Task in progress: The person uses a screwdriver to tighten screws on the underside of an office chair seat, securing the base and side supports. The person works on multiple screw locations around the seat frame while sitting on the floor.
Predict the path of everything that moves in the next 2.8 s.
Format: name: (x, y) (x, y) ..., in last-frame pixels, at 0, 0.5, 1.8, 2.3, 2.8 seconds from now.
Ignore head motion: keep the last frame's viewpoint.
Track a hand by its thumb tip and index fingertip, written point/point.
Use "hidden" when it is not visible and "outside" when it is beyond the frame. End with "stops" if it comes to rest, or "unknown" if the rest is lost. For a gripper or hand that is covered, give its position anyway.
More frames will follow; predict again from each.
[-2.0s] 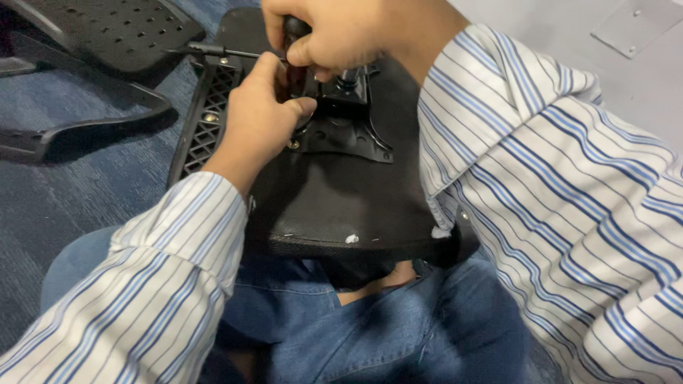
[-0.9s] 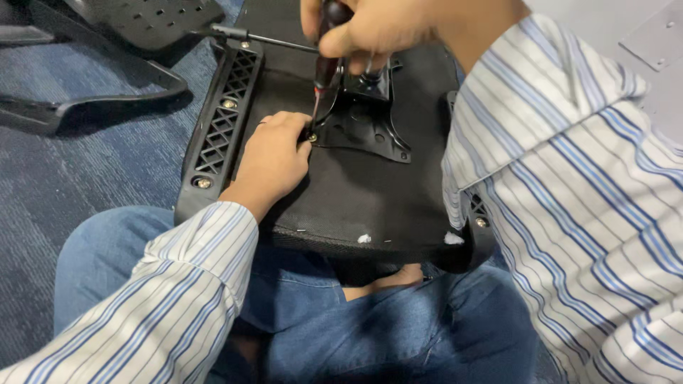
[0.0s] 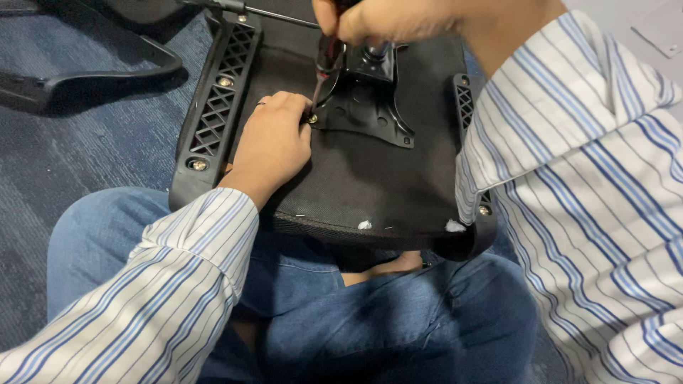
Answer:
right hand: (342, 7)/(357, 30) (320, 15)/(319, 27) (318, 3)/(333, 40) (328, 19)/(352, 44) (349, 15)/(349, 38)

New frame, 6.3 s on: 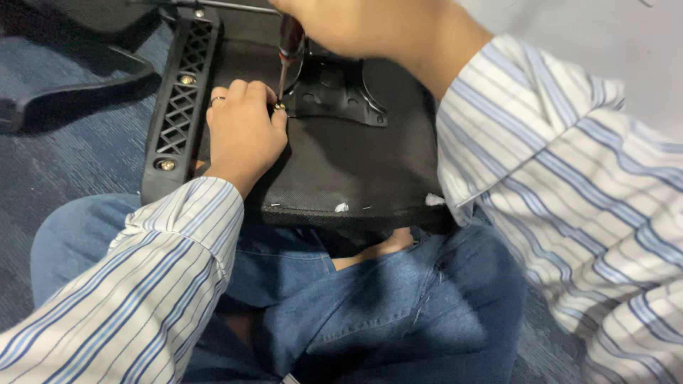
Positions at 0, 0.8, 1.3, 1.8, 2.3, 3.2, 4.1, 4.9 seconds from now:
screwdriver with dark red handle: (289, 41) (276, 36) (288, 43) (290, 43) (296, 46) (293, 51) (300, 41) (300, 39)
left hand: (281, 116)/(270, 104) (293, 150)/(284, 111) (291, 149)/(282, 110) (293, 146)/(280, 114) (293, 145)/(283, 110) (294, 146)/(283, 111) (292, 144)/(285, 113) (291, 141)/(283, 109)
right hand: outside/(295, 16) (257, 44)/(262, 0) (285, 20)/outside (293, 17)/outside (295, 12)/outside (284, 5)/outside outside/(337, 13) outside/(322, 12)

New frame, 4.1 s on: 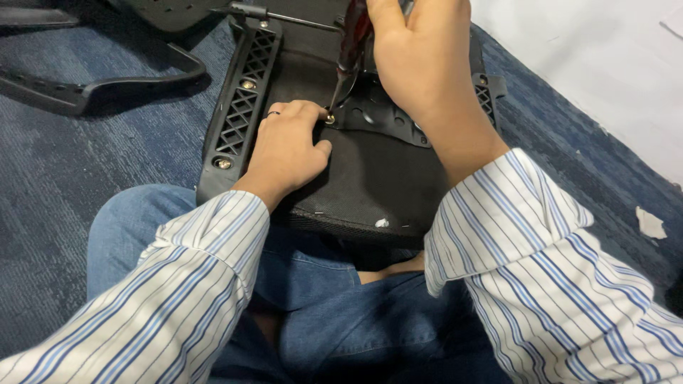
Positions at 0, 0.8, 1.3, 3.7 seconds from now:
left hand: (326, 147)/(321, 115) (325, 144)/(320, 111) (319, 140)/(318, 96) (324, 144)/(326, 102)
right hand: outside/(393, 21) outside/(377, 19) outside/(383, 29) unknown

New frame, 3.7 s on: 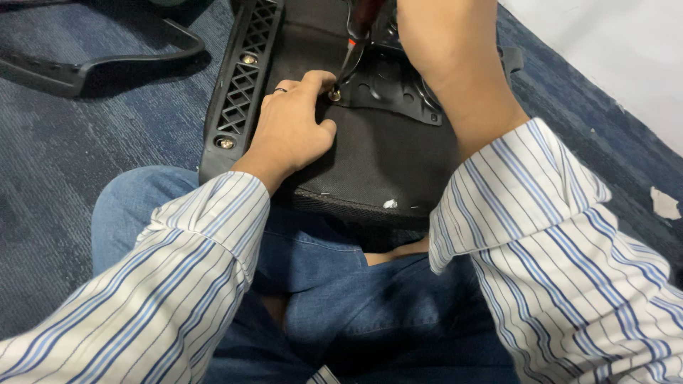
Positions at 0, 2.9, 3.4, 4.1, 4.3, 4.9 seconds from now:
brass screw: hidden (339, 92) (351, 84) (349, 86) stops

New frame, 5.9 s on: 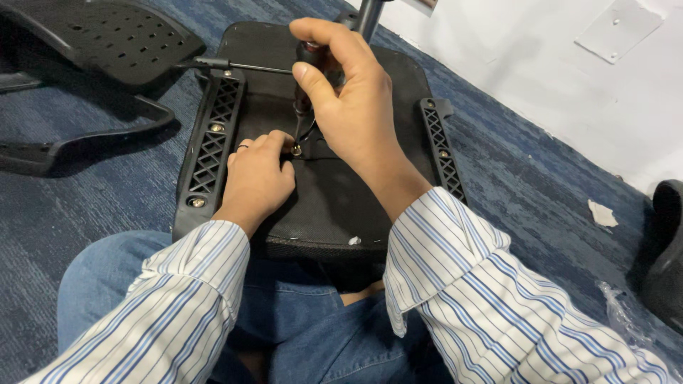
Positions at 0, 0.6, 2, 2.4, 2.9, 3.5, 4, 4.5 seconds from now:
right hand: (298, 69)/(296, 29) (301, 64)/(308, 28) (309, 38)/(318, 38) (313, 34)/(319, 46) (298, 42)/(303, 35) (289, 51)/(295, 31) (317, 36)/(324, 49) (310, 29)/(317, 42)

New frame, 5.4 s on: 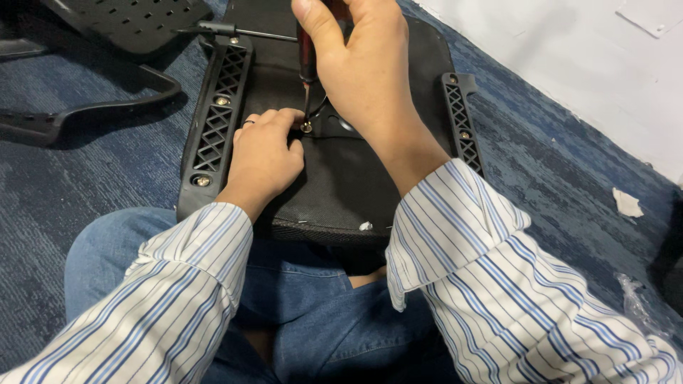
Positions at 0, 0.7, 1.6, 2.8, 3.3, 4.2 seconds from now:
screwdriver with dark red handle: (307, 60) (311, 61) (319, 54) (317, 48) (317, 51) (314, 56)
right hand: (301, 1)/outside (308, 0)/(320, 15) outside/(343, 19) (338, 4)/(339, 15) outside/(335, 2) (315, 0)/(319, 13)

